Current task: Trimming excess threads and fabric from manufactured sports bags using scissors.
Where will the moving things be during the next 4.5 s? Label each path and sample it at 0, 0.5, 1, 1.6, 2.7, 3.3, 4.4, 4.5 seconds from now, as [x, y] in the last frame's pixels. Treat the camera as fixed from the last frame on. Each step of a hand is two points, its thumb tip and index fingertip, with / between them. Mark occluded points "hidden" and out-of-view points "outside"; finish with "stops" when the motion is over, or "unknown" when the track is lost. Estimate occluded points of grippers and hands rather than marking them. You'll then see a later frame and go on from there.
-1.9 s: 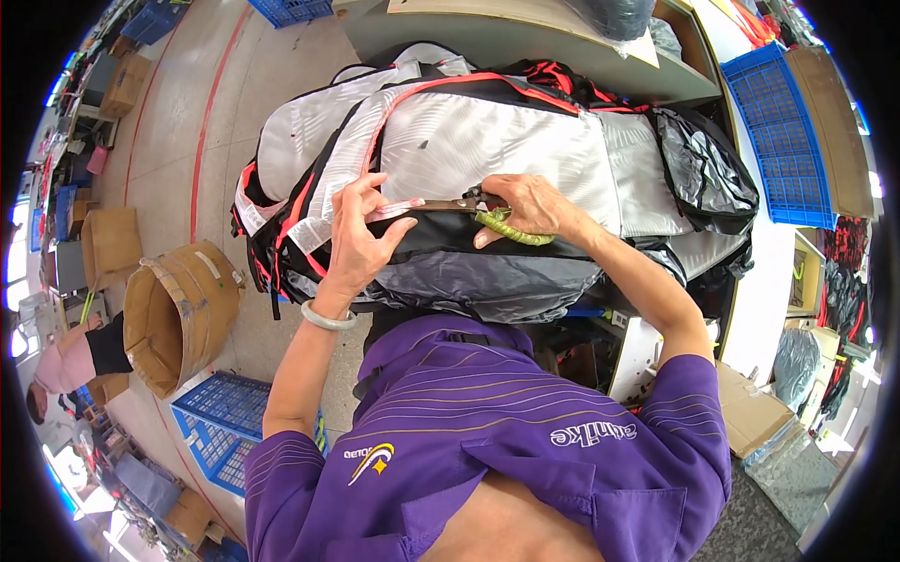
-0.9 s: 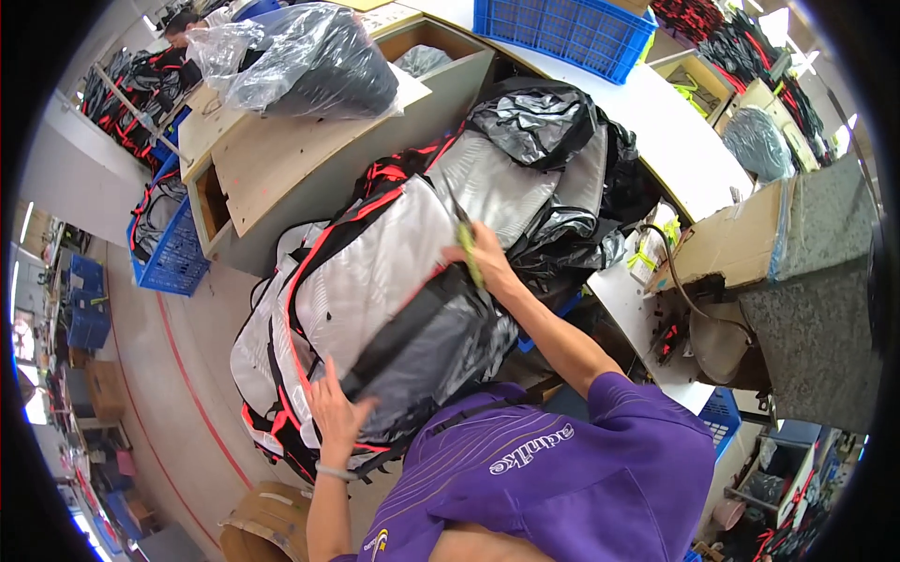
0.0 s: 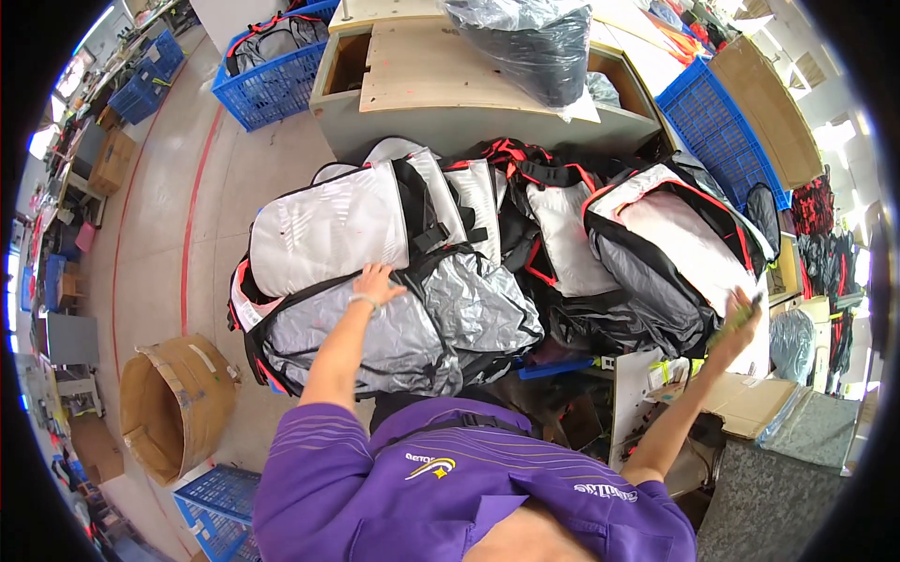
scissors with green-wrapped handle: [742, 315] [395, 211] [426, 257] [624, 335] [552, 230] [526, 228] [470, 248] [471, 243]
white, black and red sports bag: [373, 274] [315, 290] [290, 302] [513, 374] [435, 333] [426, 334] [379, 352] [378, 352]
left hand: [406, 294]/[392, 271] [392, 386]/[378, 379] [214, 238]/[242, 168] [424, 294]/[438, 300] [386, 295]/[386, 289] [406, 294]/[402, 290] [397, 296]/[394, 294] [398, 295]/[395, 294]
right hand: [734, 300]/[747, 294] [376, 226]/[396, 225] [356, 313]/[379, 257] [572, 347]/[607, 337] [524, 249]/[541, 231] [547, 253]/[541, 202] [489, 274]/[495, 224] [490, 273]/[500, 225]

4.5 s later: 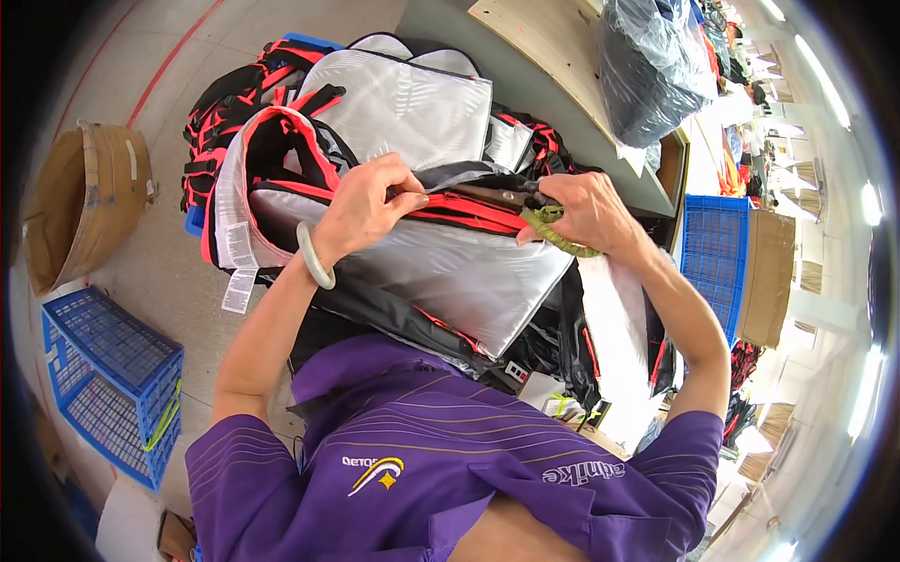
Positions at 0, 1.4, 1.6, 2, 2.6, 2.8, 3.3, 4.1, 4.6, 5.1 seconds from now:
scissors with green-wrapped handle: [525, 201] [455, 148] [456, 161] [516, 198] [496, 208] [498, 207] [592, 246] [525, 276] [652, 302] [569, 256]
white, black and red sports bag: [415, 260] [404, 266] [422, 262] [429, 267] [434, 269] [438, 264] [419, 204] [418, 209] [480, 271] [436, 212]
left hand: [419, 202]/[417, 199] [396, 186]/[390, 187] [410, 181]/[415, 179] [408, 196]/[419, 187] [413, 204]/[424, 191] [417, 203]/[427, 194] [355, 122]/[360, 89] [374, 292]/[353, 293] [414, 192]/[415, 164] [409, 195]/[407, 186]
right hand: [525, 240]/[561, 205] [434, 187]/[451, 160] [432, 184]/[458, 159] [500, 241]/[539, 187] [491, 253]/[526, 205] [485, 249]/[524, 208] [564, 256]/[583, 260] [488, 288]/[512, 278] [583, 297]/[618, 298] [539, 259]/[557, 260]

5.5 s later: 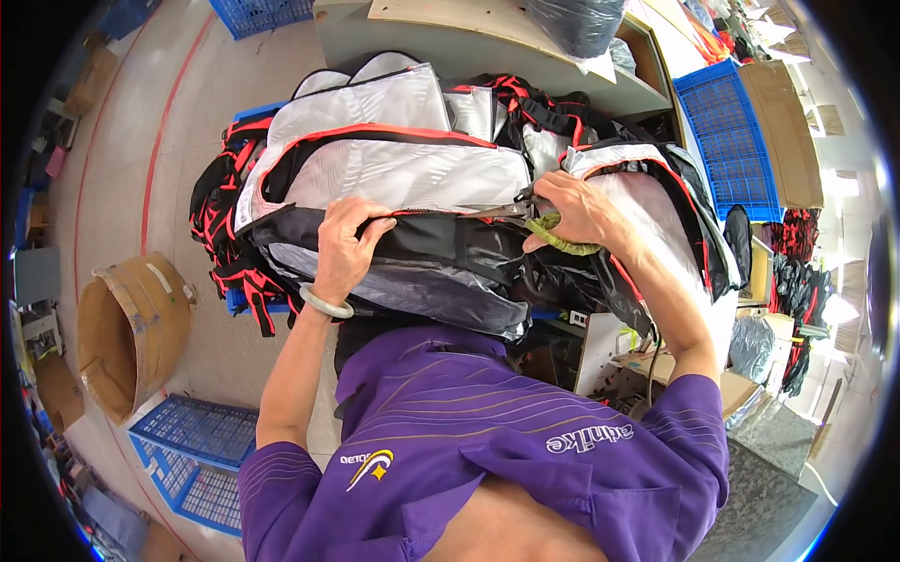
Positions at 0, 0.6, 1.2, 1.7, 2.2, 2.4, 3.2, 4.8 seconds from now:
scissors with green-wrapped handle: [526, 211] [519, 218] [463, 211] [458, 212] [414, 197] [391, 203] [430, 223] [528, 159]
white, black and red sports bag: [394, 218] [396, 222] [386, 217] [390, 216] [399, 212] [400, 215] [402, 216] [416, 203]
left hand: [394, 223]/[385, 216] [396, 228]/[375, 223] [394, 230]/[366, 227] [383, 237]/[358, 224] [368, 248]/[355, 236] [370, 245]/[366, 232] [368, 230]/[349, 225] [355, 284]/[341, 198]
right hand: [527, 245]/[545, 198] [517, 254]/[540, 218] [469, 248]/[487, 207] [457, 241]/[468, 215] [400, 233]/[415, 206] [381, 229]/[394, 205] [431, 258]/[458, 228] [498, 178]/[518, 167]

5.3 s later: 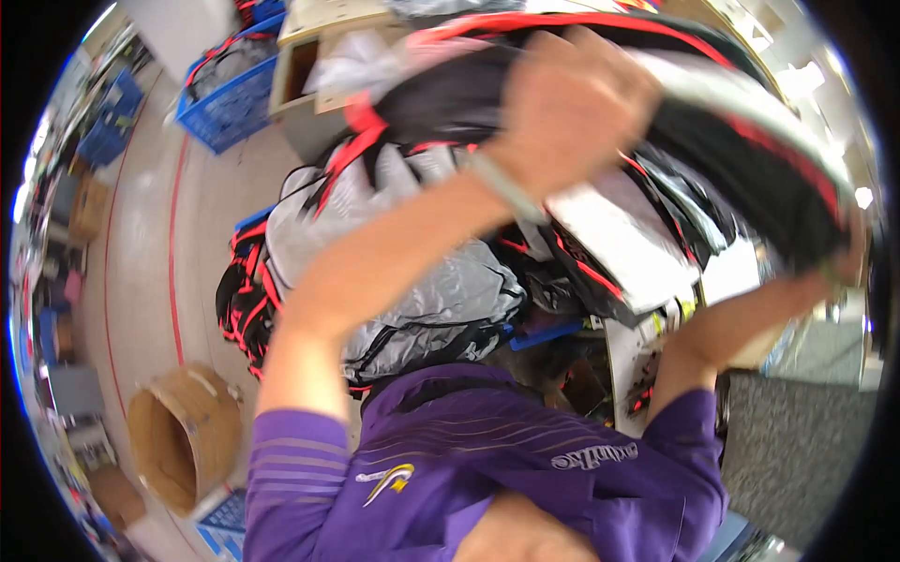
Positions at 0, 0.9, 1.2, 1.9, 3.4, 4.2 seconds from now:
scissors with green-wrapped handle: [838, 274] [436, 158] [399, 181] [554, 259] [560, 202] [498, 216]
white, black and red sports bag: [647, 105] [629, 229] stops
white, black and red sports bag: [401, 274] [342, 234] [299, 236] [202, 467] [417, 465] [367, 325]
left hand: [592, 120]/[624, 84] [439, 367]/[433, 350] [390, 355]/[393, 352] [288, 245]/[287, 286] [323, 310]/[345, 303] [361, 290]/[354, 267]
right hand: [843, 223]/[848, 204] [423, 169]/[445, 165] [383, 211]/[398, 194] [491, 296]/[517, 256] [503, 241]/[535, 211] [466, 227]/[491, 222]

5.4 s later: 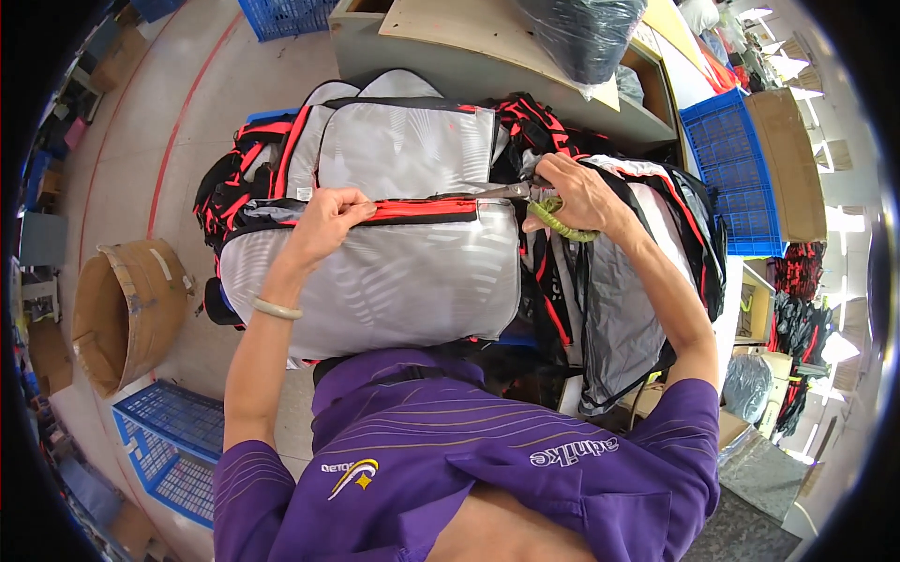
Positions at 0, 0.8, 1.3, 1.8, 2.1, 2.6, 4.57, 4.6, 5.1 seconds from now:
scissors with green-wrapped handle: [526, 192] [514, 199] [482, 199] [465, 184] [436, 222] [420, 205] [350, 207] [345, 215] [353, 165]
white, black and red sports bag: [380, 267] [383, 271] [376, 274] [369, 278] [359, 289] [349, 291] [377, 279] [379, 279] [368, 270]
left hand: [373, 209]/[369, 220] [371, 219]/[380, 216] [368, 226]/[385, 205] [369, 225]/[381, 198] [311, 252]/[320, 237] [304, 263]/[295, 274] [326, 261]/[338, 259] [327, 260]/[338, 259] [310, 249]/[325, 239]
right hand: [527, 226]/[546, 179] [518, 235]/[535, 184] [488, 240]/[505, 185] [465, 230]/[490, 185] [435, 246]/[455, 225] [396, 256]/[394, 201] [352, 232]/[358, 207] [351, 239]/[356, 211] [348, 220]/[358, 164]

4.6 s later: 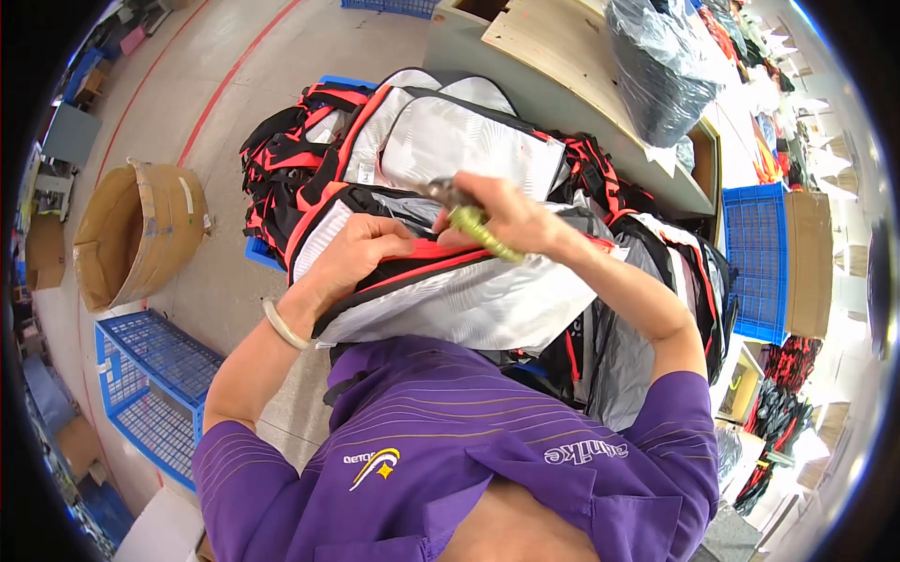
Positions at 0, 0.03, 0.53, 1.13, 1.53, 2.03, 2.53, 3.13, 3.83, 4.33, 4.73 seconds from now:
scissors with green-wrapped handle: [453, 205] [444, 211] [475, 169] [504, 215] [504, 216] [500, 218] [506, 212] [556, 295] [562, 237] [764, 454] [628, 336]
white, black and red sports bag: [457, 281] [459, 281] [456, 271] [455, 273] [458, 271] [457, 269] [460, 269] [445, 233] [454, 233] [427, 364] [467, 317]
left hand: [411, 249]/[419, 250] [412, 248]/[420, 250] [403, 233]/[420, 228] [402, 233]/[416, 227] [399, 234]/[414, 226] [399, 232]/[412, 223] [401, 230]/[414, 226] [416, 260]/[415, 243] [430, 253]/[417, 247] [319, 259]/[308, 218] [461, 235]/[437, 228]
right hand: [449, 230]/[460, 208] [444, 236]/[455, 211] [456, 218]/[479, 170] [510, 259]/[525, 204] [512, 261]/[525, 206] [505, 263]/[522, 210] [508, 244]/[534, 204] [539, 291]/[548, 290] [532, 244]/[552, 229] [665, 396]/[720, 402] [591, 325]/[614, 341]

